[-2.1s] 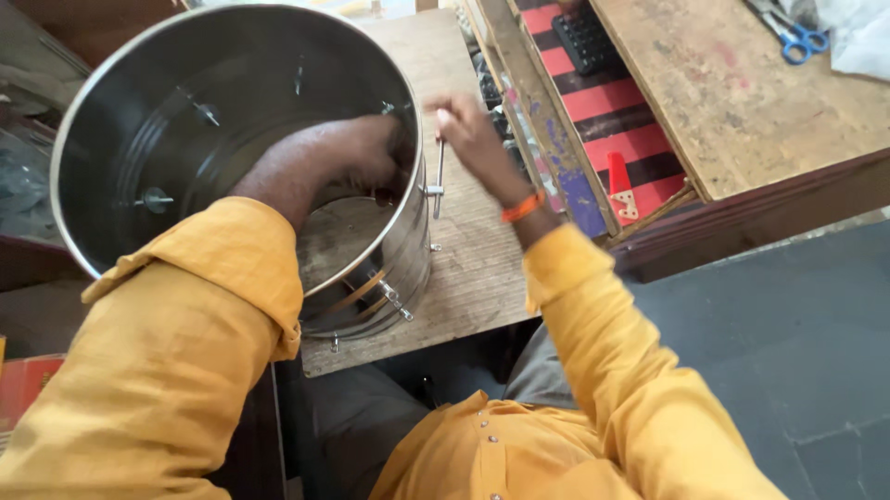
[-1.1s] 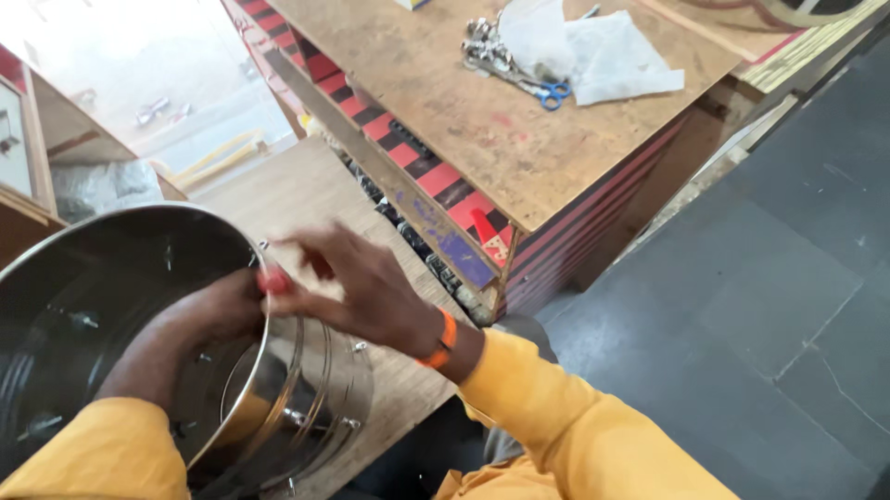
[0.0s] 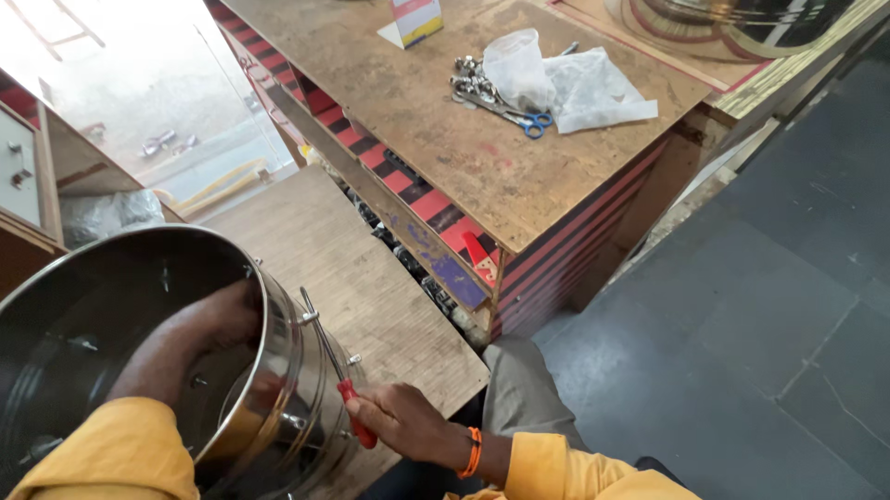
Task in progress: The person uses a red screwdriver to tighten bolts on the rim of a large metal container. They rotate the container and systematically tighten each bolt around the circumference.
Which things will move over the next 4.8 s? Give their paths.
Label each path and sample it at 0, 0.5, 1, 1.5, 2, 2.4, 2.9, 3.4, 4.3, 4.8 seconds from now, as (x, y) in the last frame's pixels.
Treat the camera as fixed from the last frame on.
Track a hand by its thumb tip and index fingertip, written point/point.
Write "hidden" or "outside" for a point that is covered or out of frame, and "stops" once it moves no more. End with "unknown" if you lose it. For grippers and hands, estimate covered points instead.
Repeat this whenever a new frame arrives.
large steel drum shell: (174, 375) (163, 385) (146, 387) (136, 371) (165, 379) (148, 377) (144, 379) (144, 376) (167, 417) (168, 420)
red-handled screwdriver: (342, 381) (328, 370) (291, 347) (270, 248) (289, 269) (305, 296) (323, 336) (328, 340) (421, 364) (438, 321)
left hand: (273, 329)/(280, 324) (280, 326)/(285, 321) (282, 326)/(285, 317) (278, 321)/(272, 319) (267, 257)/(258, 301) (274, 284)/(267, 307) (266, 277)/(264, 288) (264, 271)/(264, 285) outside (291, 327)/(259, 362)
right hand: (356, 401)/(369, 428) (342, 443)/(345, 453) (294, 372)/(300, 332) (235, 201)/(241, 199) (285, 243)/(264, 238) (306, 278)/(286, 273) (331, 353)/(334, 347) (329, 359)/(341, 356) (438, 370)/(438, 352) (443, 321)/(447, 298)

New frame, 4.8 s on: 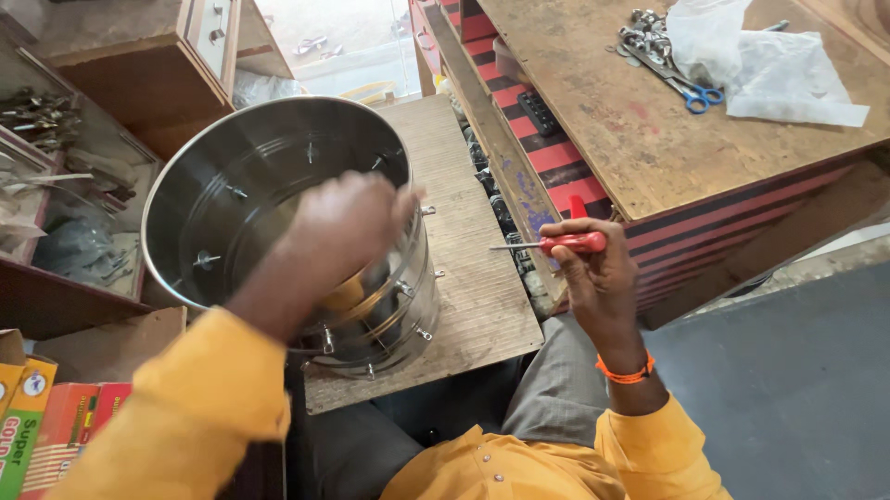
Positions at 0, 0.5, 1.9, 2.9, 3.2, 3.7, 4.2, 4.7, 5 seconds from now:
large steel drum shell: (299, 233) (292, 210) (308, 204) (299, 217) (292, 219) (294, 217) (286, 210) (285, 211) (278, 204)
red-handled screwdriver: (551, 244) (506, 164) (426, 164) (436, 227) (430, 225) (436, 242) (439, 247) (434, 230) (429, 164)
left hand: (417, 197)/(377, 220) (382, 179)/(380, 185) (393, 204)/(396, 193) (396, 161)/(395, 188) (414, 169)/(400, 204) (413, 170)/(405, 198) (412, 161)/(405, 196) (422, 138)/(397, 175) (412, 136)/(405, 162)
right hand: (556, 245)/(569, 225) (515, 172)/(539, 145) (416, 134)/(415, 132) (437, 233)/(435, 236) (431, 228)/(433, 235) (443, 256)/(443, 281) (455, 286)/(450, 316) (432, 283)/(461, 264) (407, 172)/(433, 164)

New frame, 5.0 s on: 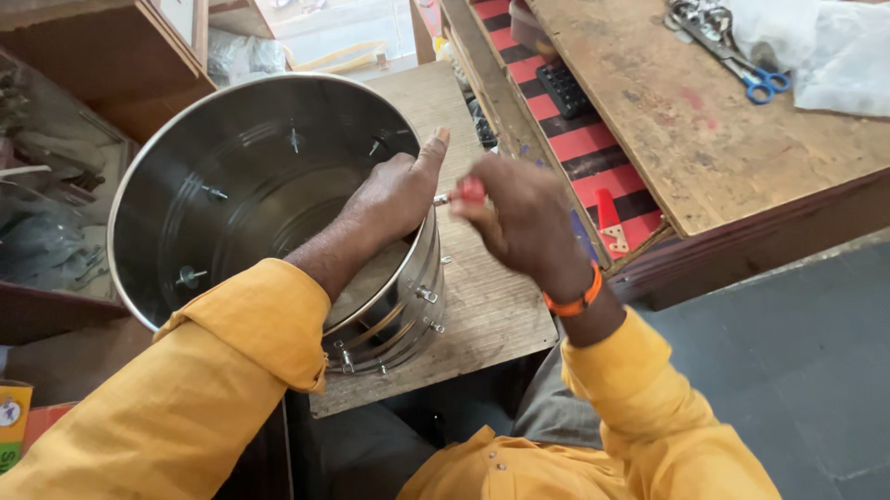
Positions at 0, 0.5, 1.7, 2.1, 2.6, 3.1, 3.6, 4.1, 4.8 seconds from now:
large steel drum shell: (285, 222) (293, 211) (294, 204) (320, 195) (318, 205) (310, 215) (310, 223) (309, 218) (310, 216)
red-handled screwdriver: (469, 192) (439, 119) (409, 178) (430, 209) (487, 255) (500, 244) (550, 227) (516, 189) (457, 223)
left hand: (440, 142)/(426, 164) (427, 122)/(427, 174) (432, 186)/(420, 195) (441, 166)/(425, 196) (440, 168)/(415, 200) (425, 143)/(413, 197) (403, 195)/(398, 186) (403, 194)/(403, 181) (408, 187)/(399, 177)
right hand: (445, 205)/(471, 189) (424, 60)/(438, 103) (416, 188)/(414, 181) (435, 214)/(425, 203) (481, 253)/(480, 250) (499, 265)/(503, 244) (551, 236)/(574, 216) (513, 207)/(530, 197) (449, 220)/(454, 205)

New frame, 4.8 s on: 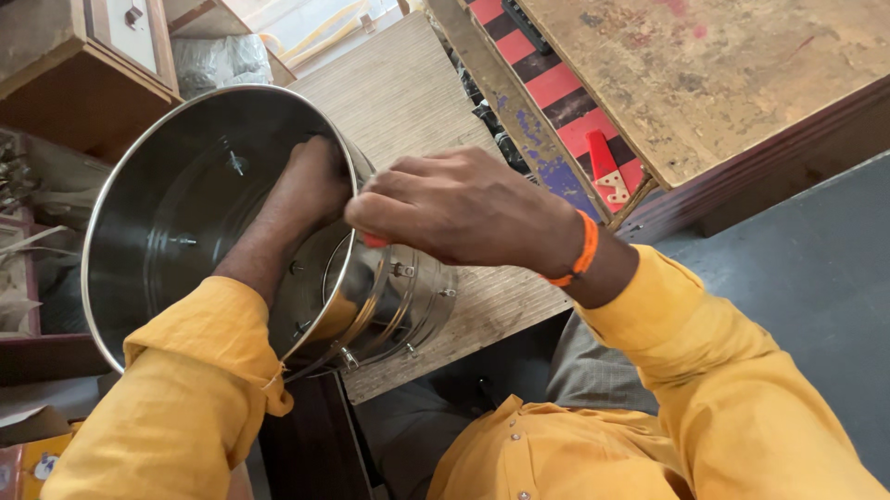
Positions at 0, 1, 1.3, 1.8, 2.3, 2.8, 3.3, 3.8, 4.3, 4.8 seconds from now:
large steel drum shell: (267, 233) (268, 233) (264, 227) (281, 230) (287, 277) (245, 292) (238, 343) (263, 318) (262, 319) (249, 323)
red-handled screwdriver: (374, 235) (301, 90) (336, 110) (311, 77) (582, 276) (579, 281) (567, 244) (567, 240) (567, 252) (578, 269)
left hand: (363, 175)/(353, 164) (365, 177)/(356, 156) (361, 181)/(354, 162) (363, 170)/(361, 154) (319, 185)/(300, 172) (326, 388)/(287, 383) (391, 424)/(385, 441) (408, 429)/(400, 438) (408, 424)/(403, 428) (378, 408)/(376, 422)
right hand: (363, 234)/(364, 215) (250, 75)/(251, 28) (255, 57)/(259, 49) (240, 26)/(253, 7) (572, 258)/(574, 213) (606, 274)/(620, 219) (589, 245)/(617, 196) (580, 240)/(607, 197) (586, 257)/(614, 205) (605, 276)/(630, 223)

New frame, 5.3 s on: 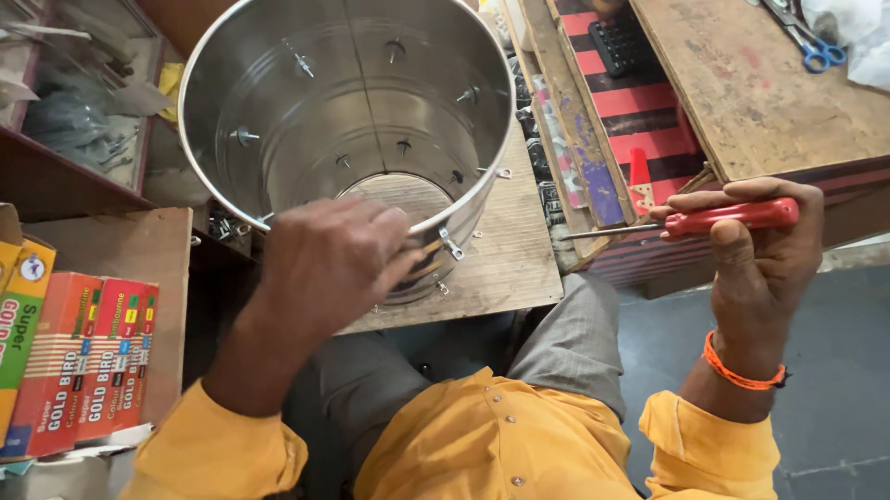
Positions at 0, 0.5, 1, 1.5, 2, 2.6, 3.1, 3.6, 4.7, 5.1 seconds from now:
large steel drum shell: (355, 139) (364, 135) (357, 130) (344, 132) (338, 127) (331, 117) (361, 123) (354, 153) (327, 198) (297, 230)
red-handled screwdriver: (681, 224) (705, 233) (683, 154) (616, 126) (530, 91) (513, 70) (601, 74) (573, 164) (446, 246) (405, 272)
left hand: (418, 254)/(390, 248) (417, 256)/(369, 241) (464, 162)/(464, 150) (466, 175)/(468, 170) (471, 170)/(472, 159) (471, 140)/(472, 117) (467, 89)/(450, 69) (340, 223)/(294, 202) (296, 263)/(272, 228) (373, 348)/(375, 346)
right hand: (726, 225)/(741, 200) (749, 225)/(790, 194) (706, 156)/(767, 114) (616, 131)/(667, 80) (524, 62)/(540, 28) (518, 21)/(513, 44) (630, 34)/(629, 31) (596, 144)/(636, 88) (575, 71)/(553, 82) (330, 277)/(322, 245)

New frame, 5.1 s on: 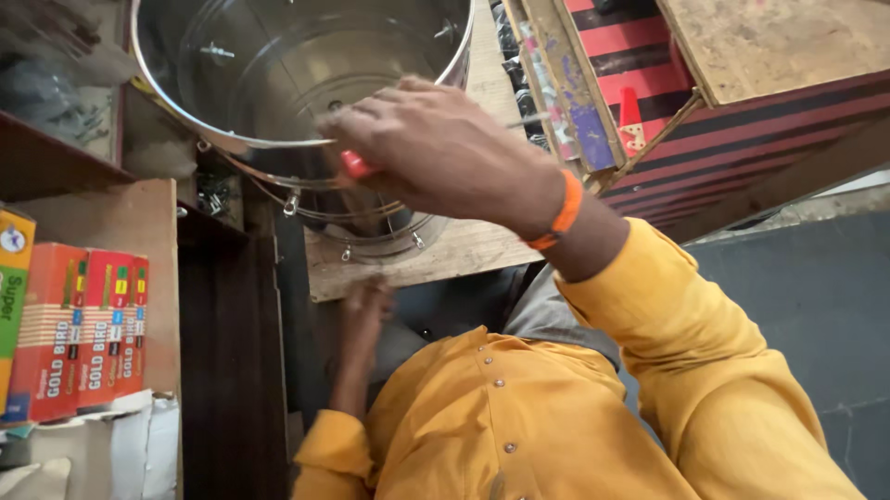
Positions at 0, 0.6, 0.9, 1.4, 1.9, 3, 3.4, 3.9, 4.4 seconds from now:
large steel drum shell: (313, 104) (368, 132) (361, 92) (399, 80) (297, 49) (382, 60) (392, 74) (358, 42) (349, 20)
red-handled screwdriver: (417, 150) (383, 143) (383, 208) (501, 131) (572, 168) (567, 164) (618, 152) outside outside
left hand: (381, 282)/(383, 283) (377, 301)/(412, 298) (387, 275)/(421, 278) (349, 284)/(380, 269) (133, 159)/(142, 204) (543, 50)/(513, 62) (509, 1)/(475, 8) (477, 86)/(475, 87) (479, 82)/(476, 85)
right hand: (346, 155)/(338, 120) (233, 176)/(263, 144) (307, 222)/(334, 198) (447, 169)/(489, 129) (551, 162)/(539, 167) (549, 173)/(547, 147) (601, 156)/(604, 135) outside outside

